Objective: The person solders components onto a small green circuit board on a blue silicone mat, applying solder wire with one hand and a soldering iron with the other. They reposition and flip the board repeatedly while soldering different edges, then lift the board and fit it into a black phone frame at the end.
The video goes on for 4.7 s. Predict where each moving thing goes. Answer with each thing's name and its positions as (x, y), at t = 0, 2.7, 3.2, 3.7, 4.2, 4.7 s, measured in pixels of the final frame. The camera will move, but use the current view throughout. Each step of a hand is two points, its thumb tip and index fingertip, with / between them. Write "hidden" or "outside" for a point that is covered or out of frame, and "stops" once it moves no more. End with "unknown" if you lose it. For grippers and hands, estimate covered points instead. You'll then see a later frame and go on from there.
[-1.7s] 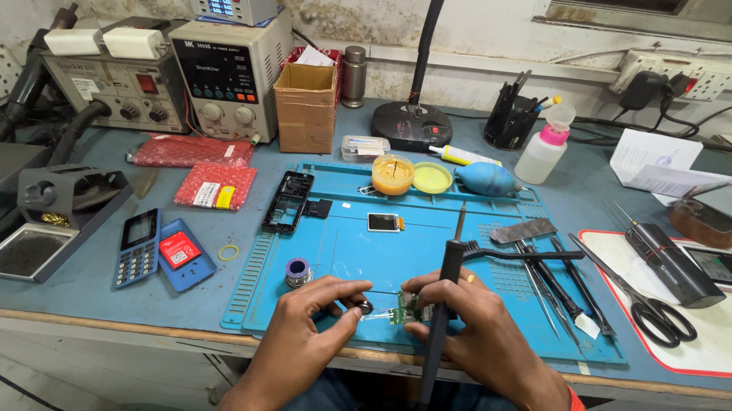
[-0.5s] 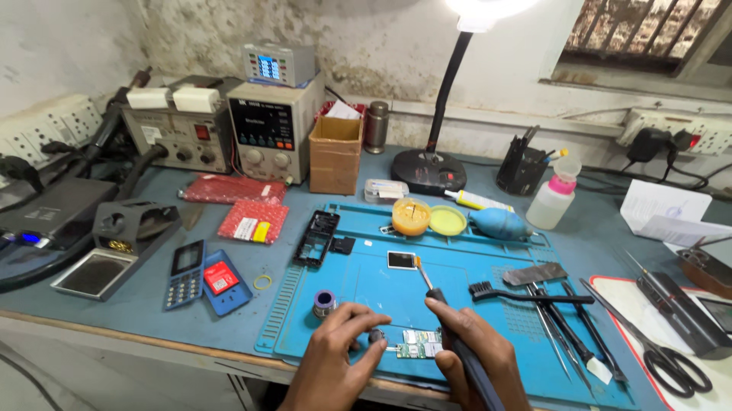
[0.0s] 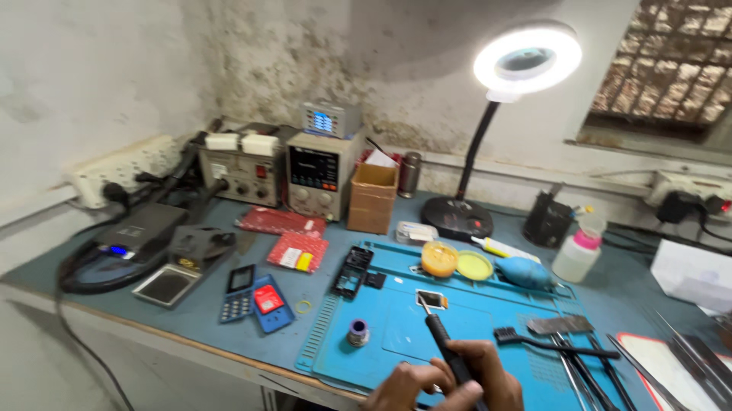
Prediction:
soldering iron: (451, 354) hidden (144, 240) stops
left hand: (444, 394)/(449, 377) (186, 275)/(156, 237) (356, 350)/(353, 282) (359, 337)/(359, 305) (256, 277)/(229, 256) (315, 283)/(301, 253)
right hand: (443, 368)/(458, 351) (455, 371)/(461, 343) stops

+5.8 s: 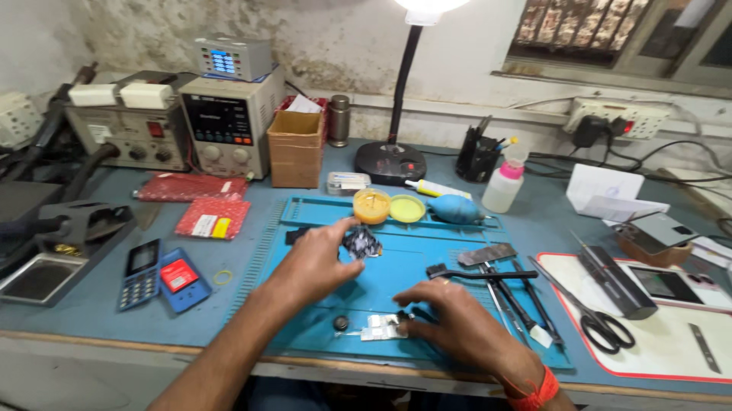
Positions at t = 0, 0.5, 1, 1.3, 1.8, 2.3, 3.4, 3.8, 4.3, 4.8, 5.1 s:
black phone frame: (358, 241) (367, 276) (370, 274) (373, 272) (377, 270) (356, 274) stops
black cleaning brush: (483, 274) (468, 213) (520, 175) (515, 168) (475, 208) (405, 278) (384, 278) (381, 277) (372, 285) (440, 270) (474, 284)
left hand: (355, 267)/(352, 224) (359, 307)/(370, 254) (370, 282)/(381, 256) (369, 280)/(378, 253) (365, 297)/(370, 259) (358, 342)/(354, 330) (357, 336)/(354, 329) (357, 338)/(353, 330) (355, 339)/(352, 330) (356, 339)/(351, 330) (374, 342)/(371, 310)
right hand: (409, 326)/(401, 298) (478, 221)/(478, 216) (512, 176)/(526, 188) (511, 172)/(528, 167) (495, 161)/(496, 163) (392, 309)/(402, 299) (384, 321)/(393, 307) (380, 318)/(390, 305) (376, 318)/(387, 305) (433, 276)/(444, 267) (462, 285)/(463, 270)

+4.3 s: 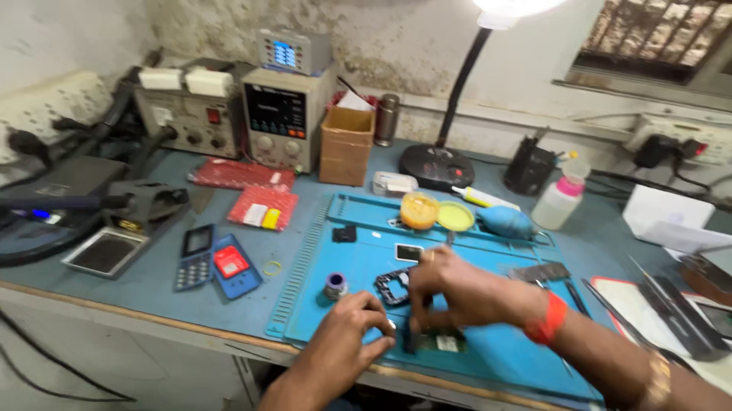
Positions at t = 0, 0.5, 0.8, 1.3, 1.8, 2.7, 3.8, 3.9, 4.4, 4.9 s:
small green circuit board: (438, 340) (438, 340) (438, 340) (439, 343) (473, 293) (479, 309) (507, 318) (510, 311) (475, 301) (451, 295)
black phone frame: (398, 287) (398, 287) (398, 287) (398, 287) (398, 287) (425, 277) (428, 286) (426, 285) (429, 287) (436, 291)
black cleaning brush: (426, 297) (493, 288) (529, 307) (575, 307) stops
left hand: (391, 347)/(387, 338) (392, 347)/(387, 338) (411, 353)/(408, 319) (419, 358)/(421, 325) (452, 301)/(440, 280) (417, 286)/(416, 268) (426, 287)/(428, 273) (422, 287)/(422, 273) (413, 288)/(421, 266) (421, 291)/(425, 275)
right hand: (416, 329)/(428, 316) (477, 291)/(488, 283) (506, 305)/(507, 288) (442, 343)/(434, 322) (480, 292)/(480, 292) (488, 305)/(484, 303) (520, 300)/(493, 293) (519, 297)/(494, 289) (488, 285)/(478, 275) (440, 290)/(458, 260)

